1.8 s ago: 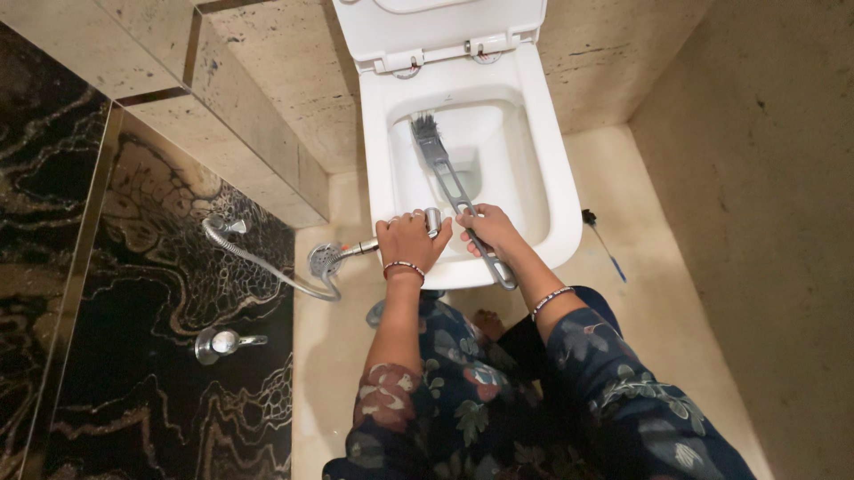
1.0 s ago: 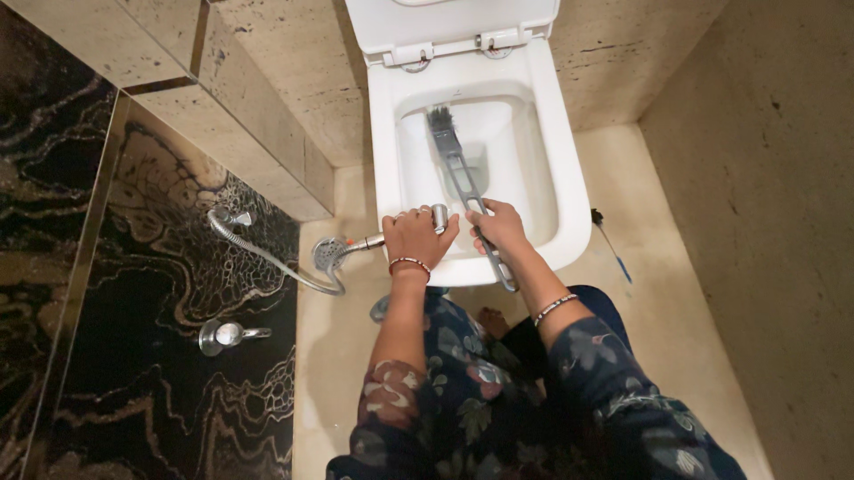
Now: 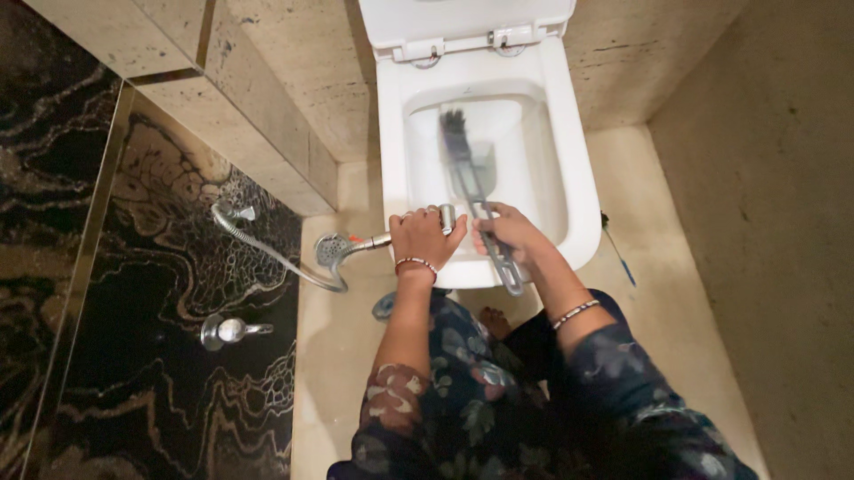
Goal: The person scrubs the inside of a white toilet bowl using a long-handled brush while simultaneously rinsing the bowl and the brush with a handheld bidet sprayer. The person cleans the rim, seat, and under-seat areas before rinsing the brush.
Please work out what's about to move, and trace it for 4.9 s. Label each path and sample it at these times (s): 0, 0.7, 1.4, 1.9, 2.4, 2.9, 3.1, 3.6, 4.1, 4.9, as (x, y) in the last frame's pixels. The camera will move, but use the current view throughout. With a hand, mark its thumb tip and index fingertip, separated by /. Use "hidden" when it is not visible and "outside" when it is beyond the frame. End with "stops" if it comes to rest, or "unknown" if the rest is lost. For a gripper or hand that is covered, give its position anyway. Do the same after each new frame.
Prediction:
right hand: (476, 222)/(477, 208) (482, 212)/(489, 192) (475, 220)/(481, 196) (469, 224)/(477, 198) (467, 223)/(473, 199) (471, 222)/(481, 196) (479, 216)/(493, 192) (478, 217)/(486, 194) (478, 220)/(485, 193) (480, 212)/(491, 190)

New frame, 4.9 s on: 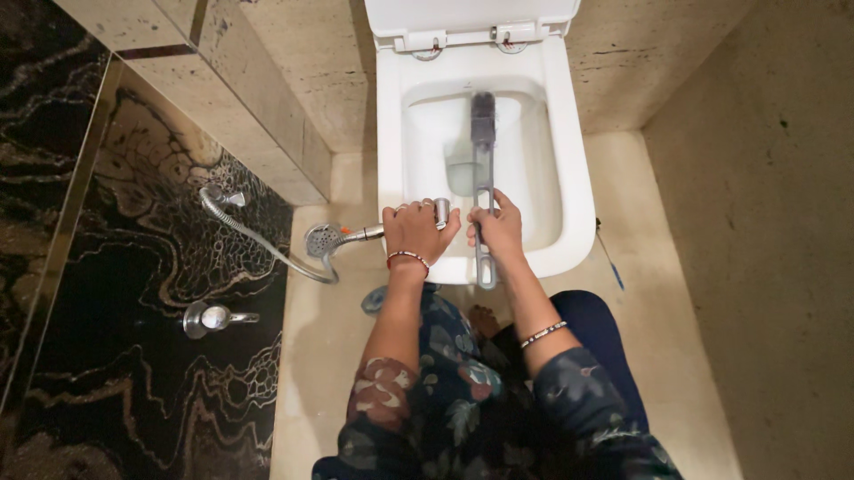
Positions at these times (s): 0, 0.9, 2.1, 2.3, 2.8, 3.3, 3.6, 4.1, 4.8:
grey long-handled toilet brush: (484, 185) (487, 185) (463, 192) (485, 187) (478, 187) (479, 186) (474, 188) (463, 191) (478, 187)

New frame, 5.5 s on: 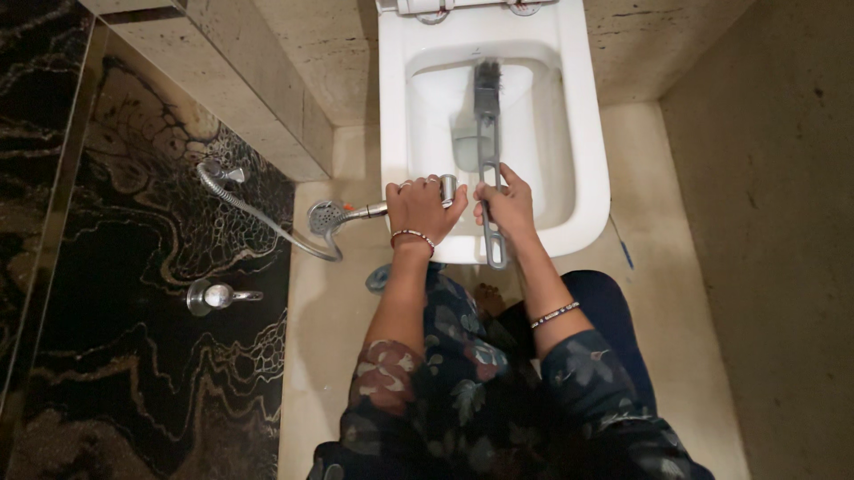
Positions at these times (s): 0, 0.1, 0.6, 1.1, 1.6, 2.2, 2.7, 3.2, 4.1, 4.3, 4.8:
grey long-handled toilet brush: (490, 159) (480, 162) (458, 171) (475, 163) (471, 165) (466, 166) (472, 166) (470, 167) (470, 169) (470, 169) (482, 164)
right hand: (481, 186)/(500, 164) (475, 191)/(485, 164) (467, 200)/(474, 172) (471, 191)/(484, 165) (469, 195)/(484, 167) (470, 196)/(481, 167) (470, 193)/(487, 169) (467, 201)/(482, 170) (463, 198)/(481, 171) (463, 199)/(481, 170) (496, 191)/(500, 170)

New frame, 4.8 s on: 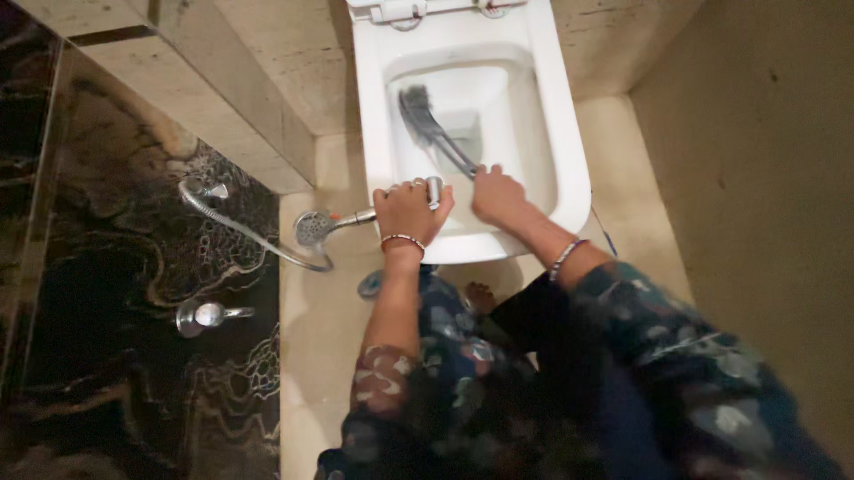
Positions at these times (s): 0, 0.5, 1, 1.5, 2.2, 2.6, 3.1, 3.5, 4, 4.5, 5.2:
grey long-handled toilet brush: (467, 165) (559, 162) (556, 142) (571, 162) (562, 198) (481, 192) (453, 164) (463, 168) (460, 165) (472, 163) (454, 168)
left hand: (448, 187)/(424, 196) (454, 189)/(433, 208) (453, 195)/(439, 215) (459, 202)/(438, 218) (453, 195)/(436, 213) (451, 196)/(433, 212) (450, 194)/(432, 207) stops
right hand: (482, 191)/(485, 170) (565, 169)/(569, 170) (562, 160)/(562, 151) (575, 183)/(571, 173) (572, 214)/(565, 196) (500, 208)/(495, 188) (453, 182)/(451, 163) (457, 179)/(457, 162) (451, 174)/(450, 160) (460, 172)/(465, 156) (454, 181)/(459, 157)

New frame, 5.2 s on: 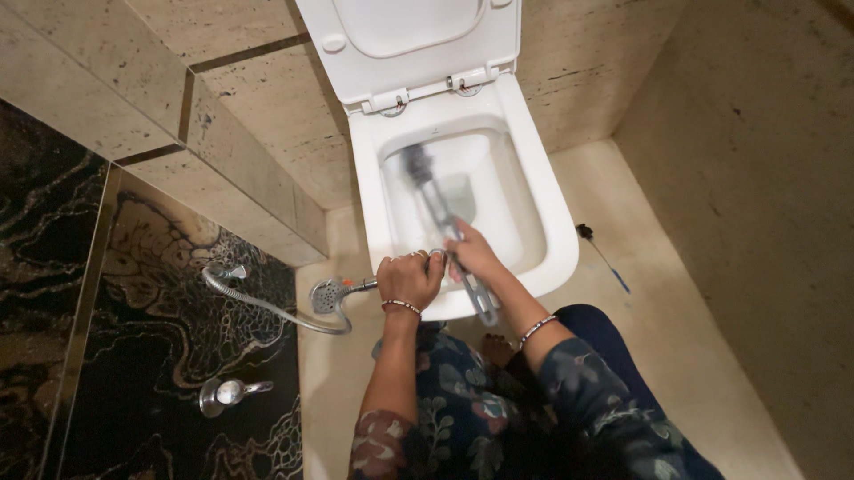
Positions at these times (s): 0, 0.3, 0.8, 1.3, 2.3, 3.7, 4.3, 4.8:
right hand: (448, 240)/(451, 217) (444, 244)/(445, 220) (455, 241)/(462, 214) (458, 245)/(466, 214) (456, 242)/(469, 210) (455, 241)/(466, 211) (456, 241)/(466, 212) (446, 250)/(447, 219)

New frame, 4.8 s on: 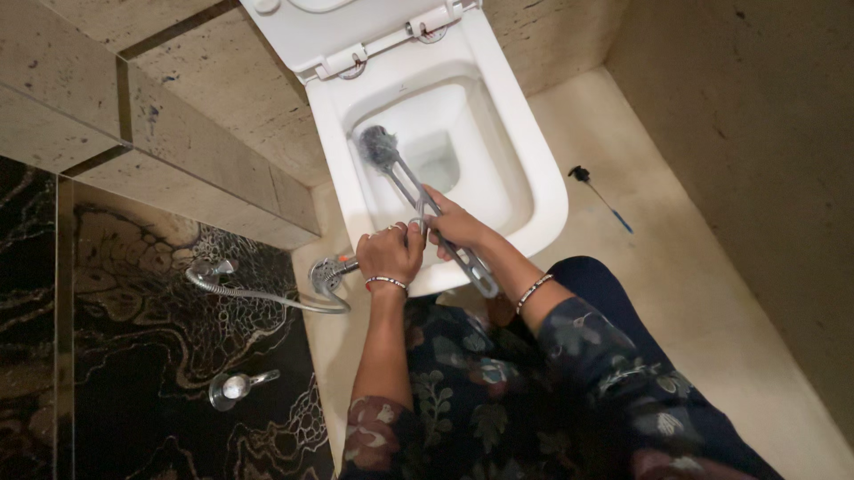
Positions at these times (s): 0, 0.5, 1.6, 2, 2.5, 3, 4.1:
grey long-handled toilet brush: (424, 207) (444, 191) (523, 165) (511, 191) (497, 222) (442, 207) (455, 194)
chrome handheld bidet sprayer: (388, 249) (387, 245) (410, 260) stops
left hand: (414, 224)/(408, 243) (416, 221)/(407, 238) (435, 227)/(428, 249) (409, 224)/(416, 242) (403, 222)/(411, 242) (404, 224)/(412, 234) (412, 223)/(419, 240)
right hand: (427, 218)/(425, 185) (477, 209)/(433, 182) (533, 184)/(499, 170) (508, 197)/(474, 200) (503, 227)/(454, 218) (487, 232)/(440, 197) (492, 203)/(442, 183)

